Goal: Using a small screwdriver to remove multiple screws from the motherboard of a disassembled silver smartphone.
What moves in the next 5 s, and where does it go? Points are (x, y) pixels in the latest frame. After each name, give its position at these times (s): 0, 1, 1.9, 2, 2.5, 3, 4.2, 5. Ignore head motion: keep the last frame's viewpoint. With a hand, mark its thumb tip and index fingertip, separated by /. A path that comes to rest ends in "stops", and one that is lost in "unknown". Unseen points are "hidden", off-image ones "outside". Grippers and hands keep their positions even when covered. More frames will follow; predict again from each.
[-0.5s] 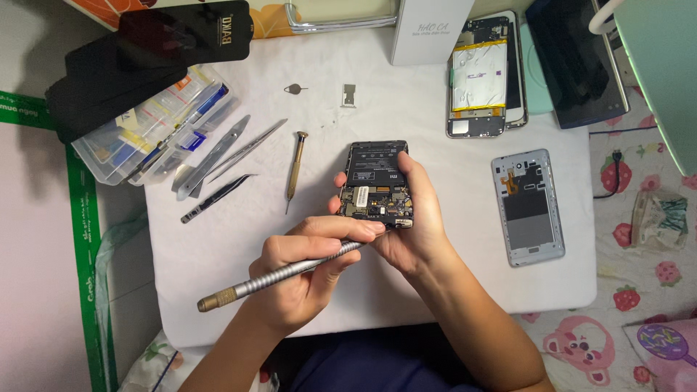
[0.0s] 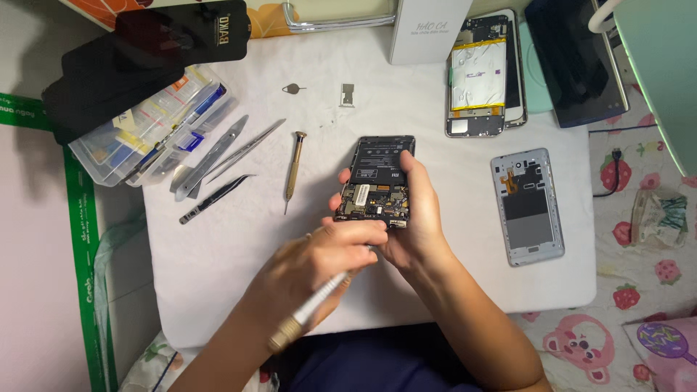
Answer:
opened smartphone with black battery and exposed motherboard: (379, 180) (384, 178) (387, 172) (399, 169) (403, 165) (415, 162) (431, 162) (432, 165)
silver ribbed pen-shaped tool with brass end: (325, 292) (311, 300) (321, 291) (286, 283) (286, 289) (286, 291) (335, 314) (341, 320)
left hand: (357, 261)/(367, 255) (347, 263)/(371, 241) (340, 270)/(365, 239) (324, 265)/(320, 264) (332, 276)/(316, 271) (337, 275)/(318, 268) (357, 270)/(353, 259) (364, 276)/(352, 286)
right hand: (401, 155)/(355, 167) (407, 154)/(360, 168) (413, 151)/(355, 170) (422, 155)/(366, 164) (435, 157)/(359, 156) (438, 164)/(372, 151) (446, 170)/(393, 150) (453, 165)/(394, 154)

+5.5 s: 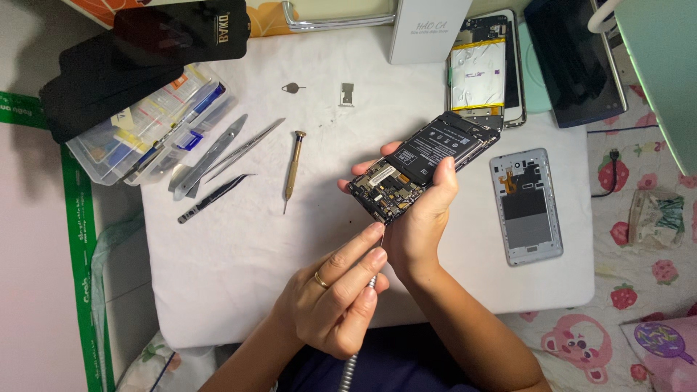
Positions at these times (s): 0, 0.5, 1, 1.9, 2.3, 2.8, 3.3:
opened smartphone with black battery and exposed motherboard: (423, 167) (412, 163) (383, 177) (378, 179) (390, 170) (402, 177) (410, 153)
silver ribbed pen-shaped tool with brass end: (363, 316) (337, 310) (305, 301) (314, 276) (314, 280) (242, 202) (249, 205)
left hand: (370, 279)/(369, 293) (362, 283)/(350, 289) (344, 279)/(337, 278) (360, 261)/(348, 253) (349, 262)/(342, 255) (244, 227)/(237, 207) (344, 221)/(348, 225)
right hand: (449, 160)/(385, 154) (438, 156)/(373, 144) (417, 156)/(361, 160) (408, 158)/(346, 174) (417, 150)/(353, 159) (401, 189)/(407, 163) (412, 187)/(426, 159)

